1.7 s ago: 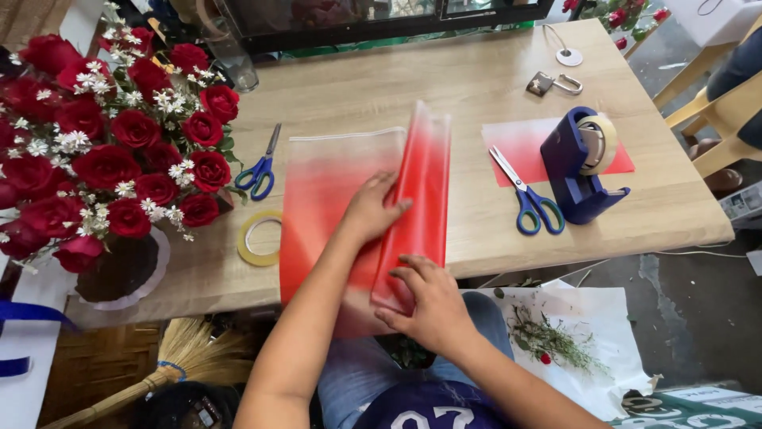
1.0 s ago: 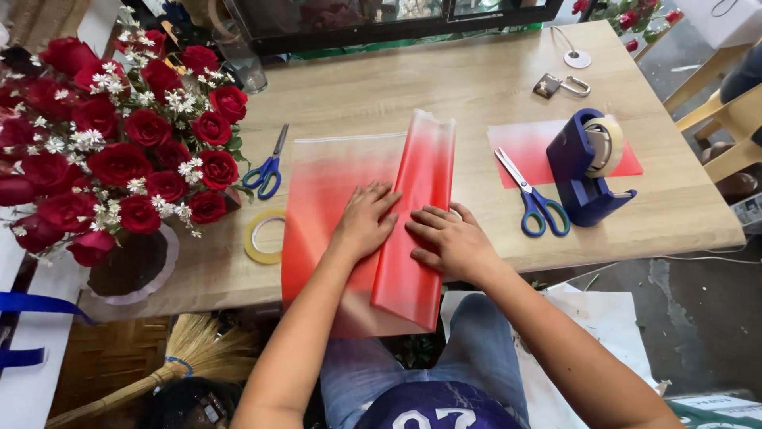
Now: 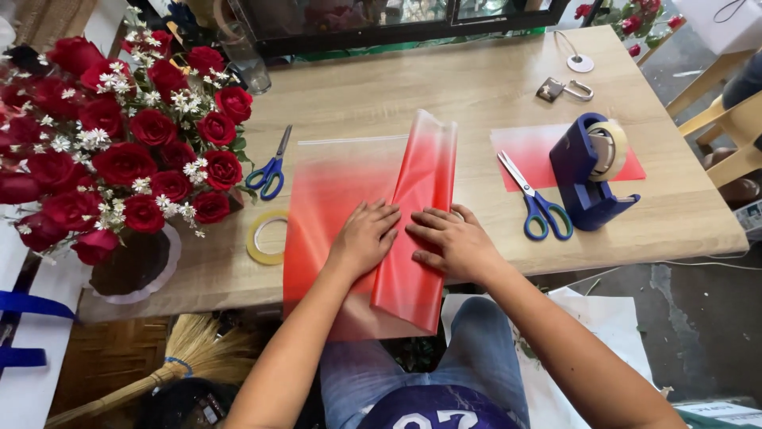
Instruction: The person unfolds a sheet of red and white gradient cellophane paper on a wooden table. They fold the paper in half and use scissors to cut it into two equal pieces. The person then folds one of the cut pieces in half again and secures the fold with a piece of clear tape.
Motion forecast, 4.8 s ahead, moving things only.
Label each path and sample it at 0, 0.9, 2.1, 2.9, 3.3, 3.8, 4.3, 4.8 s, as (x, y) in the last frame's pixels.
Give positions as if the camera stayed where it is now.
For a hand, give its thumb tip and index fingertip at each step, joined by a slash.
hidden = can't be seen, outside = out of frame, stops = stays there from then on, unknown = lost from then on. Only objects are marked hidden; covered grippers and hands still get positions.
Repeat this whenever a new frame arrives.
right hand: (413, 254)/(409, 227) (417, 218)/(412, 199) (631, 184)/(616, 189) (622, 219)/(627, 237) (425, 212)/(430, 209) (389, 200)/(392, 195) (388, 201)/(399, 192) (392, 199)/(406, 188)

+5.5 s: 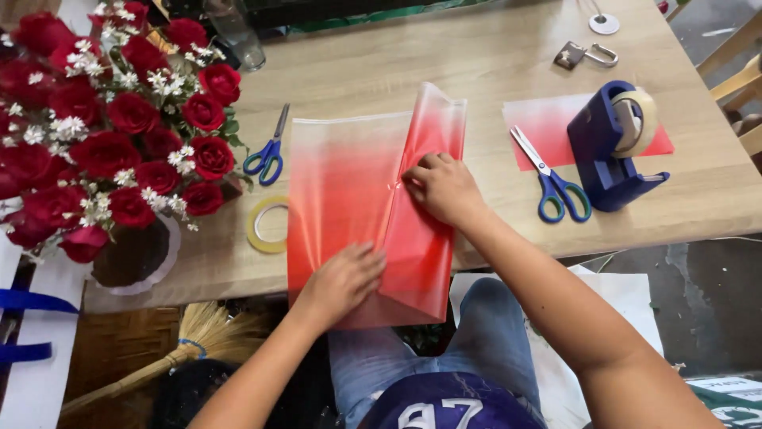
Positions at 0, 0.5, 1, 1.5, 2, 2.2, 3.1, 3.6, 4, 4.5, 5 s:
large red and white gradient cellophane sheet: (374, 214) (369, 212) (370, 209) (371, 208) (371, 208) (369, 210) (386, 189) (386, 192) (417, 182) (426, 184) (427, 186)
left hand: (380, 279)/(387, 263) (389, 219)/(379, 222) (404, 231)/(401, 200) (403, 232)/(400, 200) (403, 231)/(399, 200) (404, 231)/(401, 200) (377, 298)/(382, 275) (335, 271)/(331, 273) (453, 243)/(439, 242) (433, 200)/(432, 186) (433, 202)/(426, 168)
right hand: (411, 187)/(409, 178) (409, 185)/(408, 175) (408, 172)/(400, 148) (400, 152)/(405, 124) (441, 134)/(465, 107) (426, 176)/(447, 140) (430, 213)/(433, 177) (428, 216)/(427, 186) (445, 192)/(433, 177) stops

